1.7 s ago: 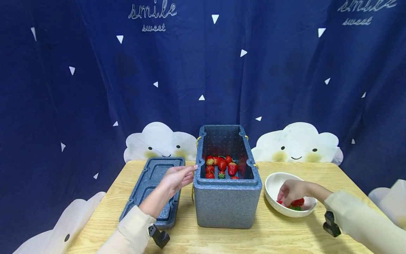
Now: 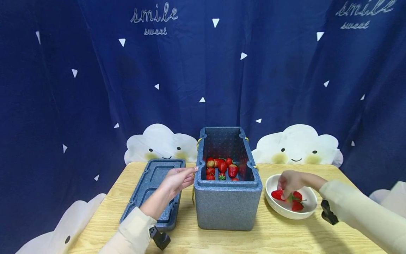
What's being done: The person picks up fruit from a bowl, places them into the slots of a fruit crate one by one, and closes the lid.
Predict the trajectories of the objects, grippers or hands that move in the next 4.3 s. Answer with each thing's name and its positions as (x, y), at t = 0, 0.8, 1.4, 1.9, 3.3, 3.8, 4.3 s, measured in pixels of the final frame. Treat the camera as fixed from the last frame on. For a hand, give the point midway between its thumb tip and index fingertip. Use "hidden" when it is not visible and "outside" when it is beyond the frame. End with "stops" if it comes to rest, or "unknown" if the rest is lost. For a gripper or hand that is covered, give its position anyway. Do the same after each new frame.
large elongated strawberry: (278, 195) (276, 180) (274, 169) (268, 159) (244, 132) (232, 130) (222, 130)
right hand: (284, 196) (280, 180) (277, 169) (272, 159) (246, 132) (235, 130) (225, 128)

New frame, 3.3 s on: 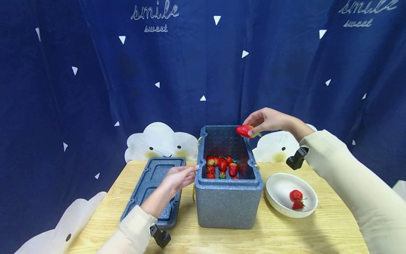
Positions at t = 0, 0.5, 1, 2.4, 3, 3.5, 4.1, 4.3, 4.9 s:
large elongated strawberry: (245, 131) (233, 129) (223, 129) (220, 165) stops
round red strawberry: (296, 195) (296, 195) (296, 195) (296, 195) (296, 195) (296, 195) (296, 195) (289, 194) (281, 196)
right hand: (247, 131) (236, 128) (226, 127) (228, 132) (259, 154) (277, 180) (290, 193) (289, 195) (281, 197)

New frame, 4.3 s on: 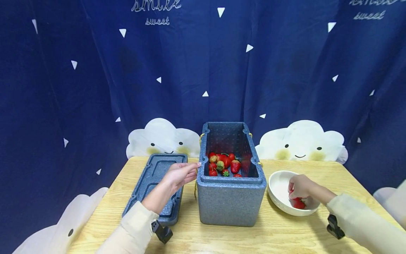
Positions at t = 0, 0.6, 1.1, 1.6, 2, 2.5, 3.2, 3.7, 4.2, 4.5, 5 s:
round red strawberry: (293, 193) (284, 195) (285, 191) (284, 189) (283, 183) (283, 172) (278, 157) (271, 148) (264, 142) (257, 140) (245, 133)
right hand: (292, 194) (283, 195) (284, 193) (283, 189) (282, 184) (281, 172) (276, 157) (270, 147) (264, 141) (257, 138) (245, 131)

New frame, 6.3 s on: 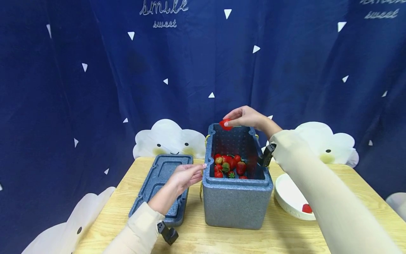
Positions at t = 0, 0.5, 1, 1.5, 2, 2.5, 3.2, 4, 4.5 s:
round red strawberry: (226, 124) (229, 149) hidden hidden hidden hidden hidden hidden hidden
small pointed strawberry: (307, 209) (307, 209) (307, 209) (307, 209) (307, 209) (307, 209) (302, 205) (295, 189) (291, 177)
right hand: (227, 123) (229, 131) (242, 129) (269, 150) (290, 178) (303, 204) (303, 205) (295, 188) (291, 178)

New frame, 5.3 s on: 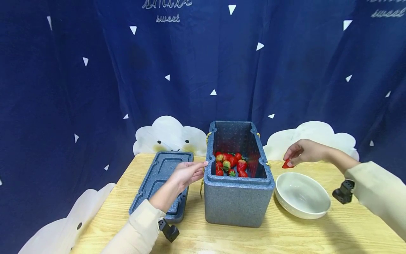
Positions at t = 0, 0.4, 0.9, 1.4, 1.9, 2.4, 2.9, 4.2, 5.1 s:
small pointed strawberry: (287, 164) (282, 155) (275, 145) (260, 137) (247, 129) (233, 124) (226, 128) hidden hidden
left hand: (207, 164) (207, 164) (207, 164) (207, 165) (206, 164) (207, 164) (207, 164) (173, 157) (144, 173)
right hand: (289, 164) (283, 155) (277, 144) (262, 135) (249, 127) (235, 121) (228, 126) (214, 145) (175, 181)

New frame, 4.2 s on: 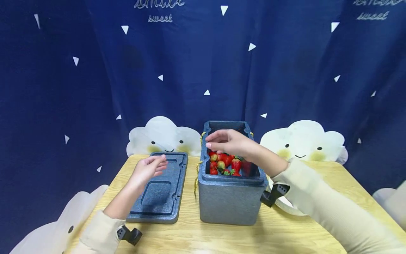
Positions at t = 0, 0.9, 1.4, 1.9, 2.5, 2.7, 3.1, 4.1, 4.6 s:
blue-gray foam crate lid: (159, 185) (159, 185) (160, 182) (157, 184) (155, 181) (153, 178) (151, 173) (167, 141) (190, 126)
left hand: (166, 157) (138, 174) (139, 180) (137, 181) (133, 178) (130, 174) (128, 170) (138, 139) (158, 123)
right hand: (208, 144) (169, 181) (181, 183) unknown

